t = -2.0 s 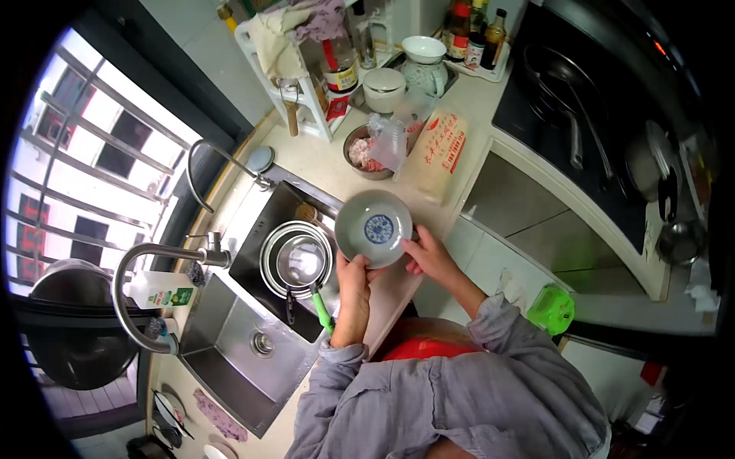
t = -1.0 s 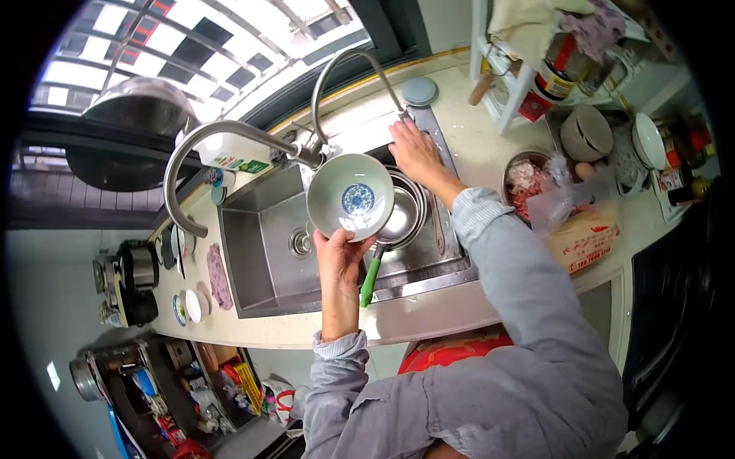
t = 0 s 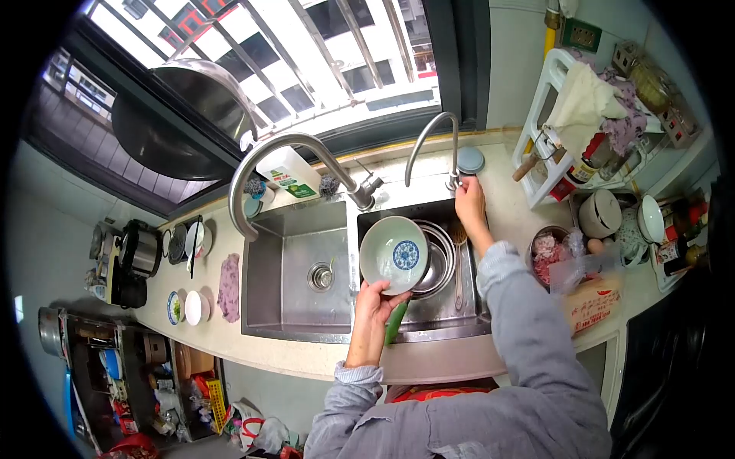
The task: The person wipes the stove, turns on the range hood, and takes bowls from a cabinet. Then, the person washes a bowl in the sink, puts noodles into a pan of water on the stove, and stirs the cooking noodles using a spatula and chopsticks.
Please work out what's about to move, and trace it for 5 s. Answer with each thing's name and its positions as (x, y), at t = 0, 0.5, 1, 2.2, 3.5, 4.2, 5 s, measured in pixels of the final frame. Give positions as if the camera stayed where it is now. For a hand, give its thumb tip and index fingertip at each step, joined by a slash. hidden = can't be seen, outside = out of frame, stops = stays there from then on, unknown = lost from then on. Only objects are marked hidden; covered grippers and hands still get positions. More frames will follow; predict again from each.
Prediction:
pale green bowl with blue pattern: (394, 255) (299, 288) (267, 315) hidden hidden (215, 330) (215, 330)
left hand: (388, 283)/(384, 269) (316, 310)/(329, 298) (274, 331)/(281, 324) (369, 334)/(370, 321) (595, 313)/(602, 305) (460, 421)/(459, 410) (270, 403)/(269, 396)
right hand: (457, 184)/(461, 181) (281, 314)/(274, 291) (248, 332)/(243, 311) (468, 369)/(467, 362) (635, 448)/(641, 445) (502, 437)/(499, 435) (304, 426)/(303, 422)

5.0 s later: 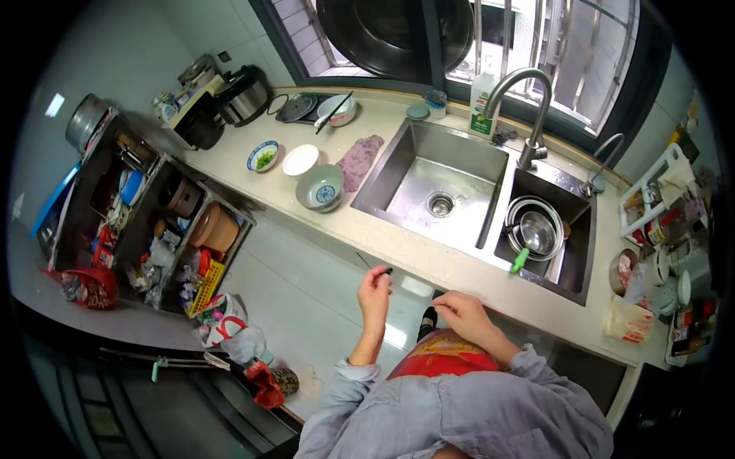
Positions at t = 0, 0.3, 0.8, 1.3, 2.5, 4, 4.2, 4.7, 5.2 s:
pair of black chopsticks: (334, 112) (334, 112) (342, 96) (351, 79) (510, 220) (543, 206) (535, 234) (535, 237) (516, 219)
steel scoop with green handle: (535, 235) (535, 235) (535, 235) (535, 235) (535, 235) (572, 216) (573, 222) (573, 230) (545, 231)
left hand: (385, 275)/(386, 268) (337, 176)/(338, 173) (341, 114)/(335, 114) (351, 89)/(349, 89) (519, 199)/(522, 200) (552, 186)/(553, 185) (545, 218)/(544, 216) (548, 222)/(550, 219) (525, 187)/(523, 193)
right hand: (441, 307)/(438, 303) (421, 232)/(419, 230) (426, 214)/(426, 215) (423, 213)/(425, 214) (592, 189)/(597, 188) (572, 247)/(572, 233) (578, 259)/(578, 242) (576, 265)/(578, 249) (546, 258)/(548, 248)

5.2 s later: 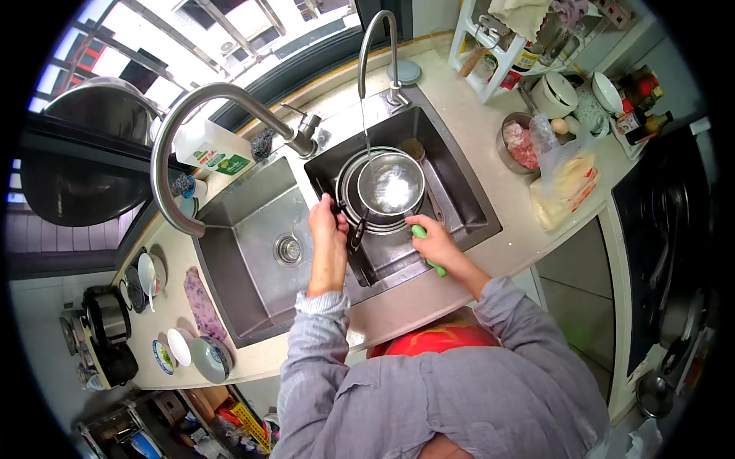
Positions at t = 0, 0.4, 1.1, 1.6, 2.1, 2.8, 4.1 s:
pair of black chopsticks: (347, 241) (357, 271) (349, 293) (335, 276) (325, 258) (398, 267) (593, 106)
steel bowl of minced meat: (521, 142) (521, 142) (521, 142) (521, 142) (521, 142) (521, 142) (505, 149)
left hand: (324, 193)/(330, 201) (336, 232)/(343, 233) (327, 263)/(334, 262) (308, 257)/(315, 256) (230, 282)/(237, 287) (373, 271)/(379, 264) (496, 162)/(481, 145)
right hand: (415, 240)/(409, 222) (412, 235)/(409, 219) (397, 112)/(397, 110) (355, 247)/(353, 239) (361, 289)/(355, 266) (404, 279)/(409, 260) (586, 126)/(580, 127)

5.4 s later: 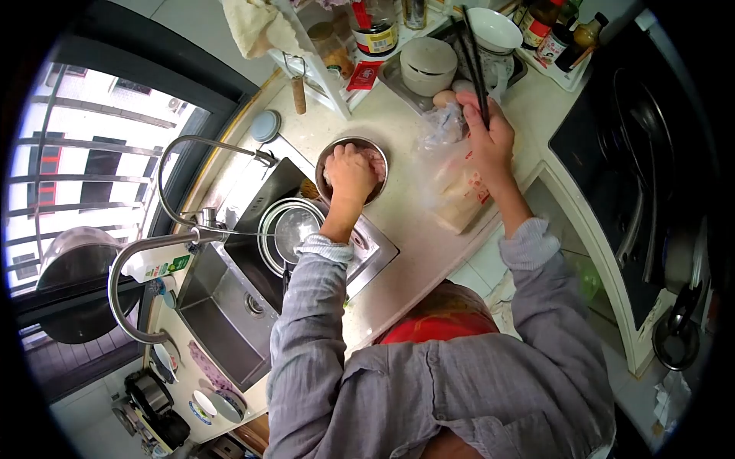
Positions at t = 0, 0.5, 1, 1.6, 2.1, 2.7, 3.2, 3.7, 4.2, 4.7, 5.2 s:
pair of black chopsticks: (475, 71) (504, 127) (383, 176) (349, 161) (357, 171) stops
plastic noodle bag with red print: (462, 178) (472, 162) stops
long steel spatula: (655, 207) (655, 207) (655, 207) (655, 207) (655, 207) (655, 207) (655, 207) (655, 207) (655, 207) (665, 213) (663, 224)
small steel tap handle: (266, 158) (266, 158) (266, 158) (266, 158) (266, 158) (263, 165) (256, 156) (271, 177) hidden hidden hidden
left hand: (367, 166)/(363, 162) (352, 183)/(353, 177) (349, 196)/(345, 194) (344, 214)/(340, 212) (351, 243)/(352, 251) (303, 282)/(311, 288) (299, 303)/(305, 302) (343, 280)/(343, 280) (445, 281)/(445, 276) (519, 274)/(522, 275) (537, 226)/(543, 222)
right hand: (468, 107)/(463, 100) (481, 168)/(470, 160) (415, 221)/(412, 198) (368, 198)/(363, 172) (394, 259)/(389, 241) (275, 198)/(265, 187) (262, 168)/(259, 162) (429, 259)/(426, 248) (646, 264)/(657, 255) (659, 260)/(665, 245) (660, 274)/(666, 258)

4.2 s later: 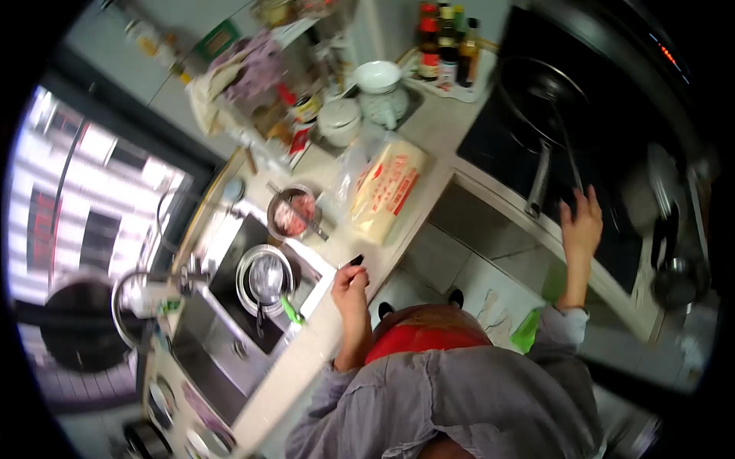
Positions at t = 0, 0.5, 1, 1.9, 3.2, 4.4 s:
long steel spatula: (567, 149) (586, 154) (583, 163) (580, 141) (567, 147) (570, 158)
left hand: (361, 274)/(360, 269) (434, 259)/(435, 257) (436, 212)/(440, 208) (382, 184)/(389, 188) (374, 184)/(369, 189) (373, 191)/(357, 189)
right hand: (569, 203)/(579, 189) (597, 199)/(598, 183) (599, 208)/(600, 191) (599, 180)/(594, 167) (576, 202)/(577, 183) (583, 204)/(582, 189)

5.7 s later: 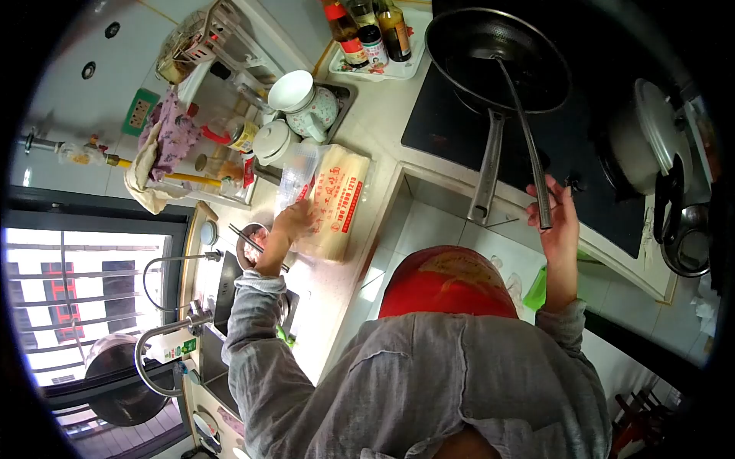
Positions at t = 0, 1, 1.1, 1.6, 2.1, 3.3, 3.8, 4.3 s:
bunch of pale dry noodles: hidden hidden hidden hidden hidden (323, 182) (322, 182) (287, 206)
left hand: (317, 212)/(308, 208) (316, 216)/(312, 210) (316, 216)/(311, 210) (324, 216)/(315, 218) (318, 225)/(310, 218) (320, 212)/(322, 212) (314, 212)/(313, 216) (281, 252)/(280, 250)
right hand: (566, 190)/(543, 180) (326, 235)/(324, 233) (321, 241)/(315, 234) (321, 249)/(317, 242) (325, 248)/(315, 239) (318, 252)/(319, 248) (321, 251)/(315, 247) (373, 251)/(366, 244)

